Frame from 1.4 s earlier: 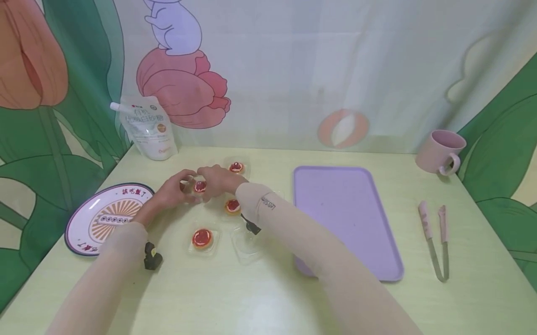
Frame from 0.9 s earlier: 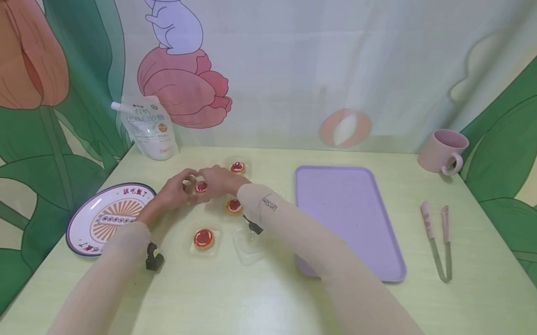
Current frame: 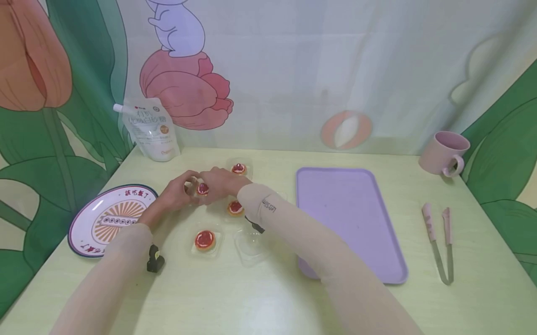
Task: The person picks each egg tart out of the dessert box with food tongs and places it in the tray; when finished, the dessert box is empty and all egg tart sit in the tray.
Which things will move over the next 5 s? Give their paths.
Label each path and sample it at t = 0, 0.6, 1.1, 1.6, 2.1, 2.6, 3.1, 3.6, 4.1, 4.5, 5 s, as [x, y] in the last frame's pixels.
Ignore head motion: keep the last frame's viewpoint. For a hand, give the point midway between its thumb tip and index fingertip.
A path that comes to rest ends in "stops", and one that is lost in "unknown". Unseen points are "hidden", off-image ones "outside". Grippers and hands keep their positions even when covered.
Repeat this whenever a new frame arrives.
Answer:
clear plastic domed lid: [201, 187] [201, 186] [203, 185] [202, 183] [201, 174] [208, 169] [216, 167] [214, 172] [212, 168] stops
left hand: [206, 186] [207, 186] [207, 186] [208, 185] [200, 176] [201, 167] [213, 163] [211, 162] [207, 163] [206, 162] [201, 159]
right hand: [204, 190] [202, 186] [204, 186] [205, 183] [206, 174] [220, 165] [228, 166] [229, 163] [228, 161] [226, 160] [223, 162]

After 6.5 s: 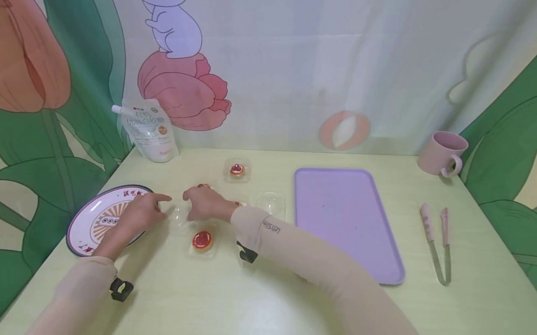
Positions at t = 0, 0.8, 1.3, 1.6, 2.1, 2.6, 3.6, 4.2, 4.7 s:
left hand: [176, 204] [182, 191] [214, 167] [229, 165] [235, 167] [237, 168] [239, 170] stops
right hand: [193, 205] [214, 179] [249, 164] [250, 165] [244, 168] [242, 171] stops

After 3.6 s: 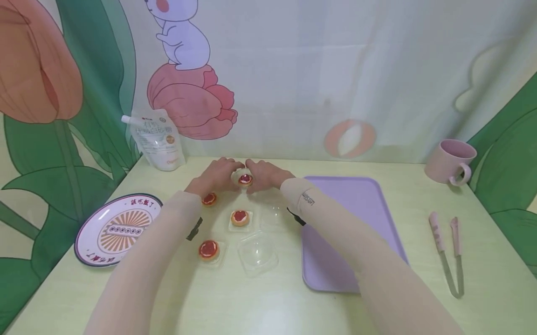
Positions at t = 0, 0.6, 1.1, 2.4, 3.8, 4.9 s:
clear plastic domed lid: [245, 177] [244, 176] [243, 177] [245, 177] [248, 163] [251, 157]
left hand: [245, 178] [248, 176] [247, 178] [247, 178] [241, 170] [249, 153]
right hand: [248, 181] [248, 180] [248, 180] [246, 179] [255, 162] [259, 160]

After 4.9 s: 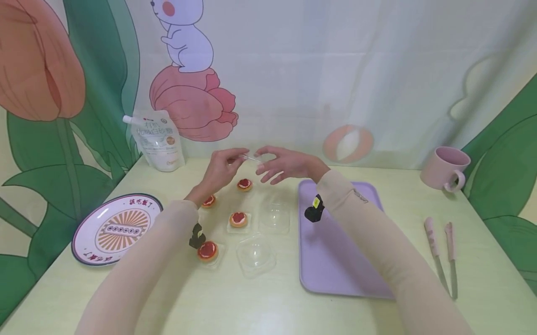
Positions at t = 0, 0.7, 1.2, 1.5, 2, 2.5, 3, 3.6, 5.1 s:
clear plastic domed lid: [251, 159] [256, 164] [270, 166] [279, 174] [279, 186] stops
left hand: [249, 156] [247, 154] [260, 155] [269, 165] [270, 174] [265, 175] [266, 175] [266, 175] [225, 202]
right hand: [259, 163] [264, 152] [278, 154] [286, 165] [288, 174] [283, 177] [282, 177] [285, 173] [376, 190]

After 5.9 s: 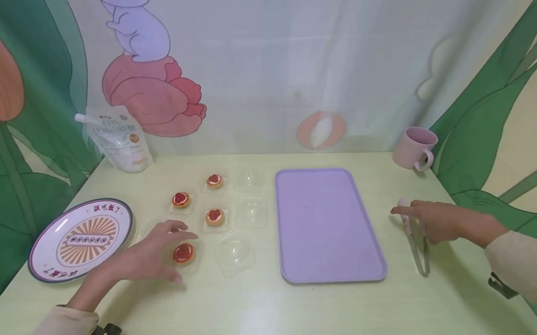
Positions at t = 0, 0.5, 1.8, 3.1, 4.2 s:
pink-tipped metal food tongs: [417, 236] [417, 237] [408, 211] [355, 178] [300, 188]
egg tart with red topping: [184, 253] [184, 253] [180, 244] [221, 223] [260, 214]
clear plastic dessert box base: [185, 257] [184, 257] [182, 245] [223, 224] [260, 216]
left hand: [197, 252] [196, 249] [189, 237] [227, 220] [265, 210]
right hand: [400, 219] [403, 222] [401, 208] [331, 180] [285, 194]

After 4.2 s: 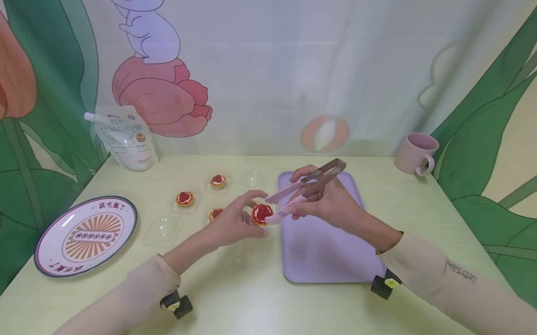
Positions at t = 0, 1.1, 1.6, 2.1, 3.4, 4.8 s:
pink-tipped metal food tongs: [304, 188] [300, 191] [298, 191] [299, 195] [299, 194] [331, 168]
egg tart with red topping: [263, 214] [269, 217] [263, 220] [264, 219] [267, 219] [300, 186]
clear plastic dessert box base: [263, 217] [266, 219] [262, 222] [262, 221] [255, 221] [236, 212]
left hand: [268, 210] [274, 212] [273, 214] [273, 214] [271, 213] [242, 209]
right hand: [288, 194] [286, 197] [284, 196] [284, 200] [286, 200] [317, 172]

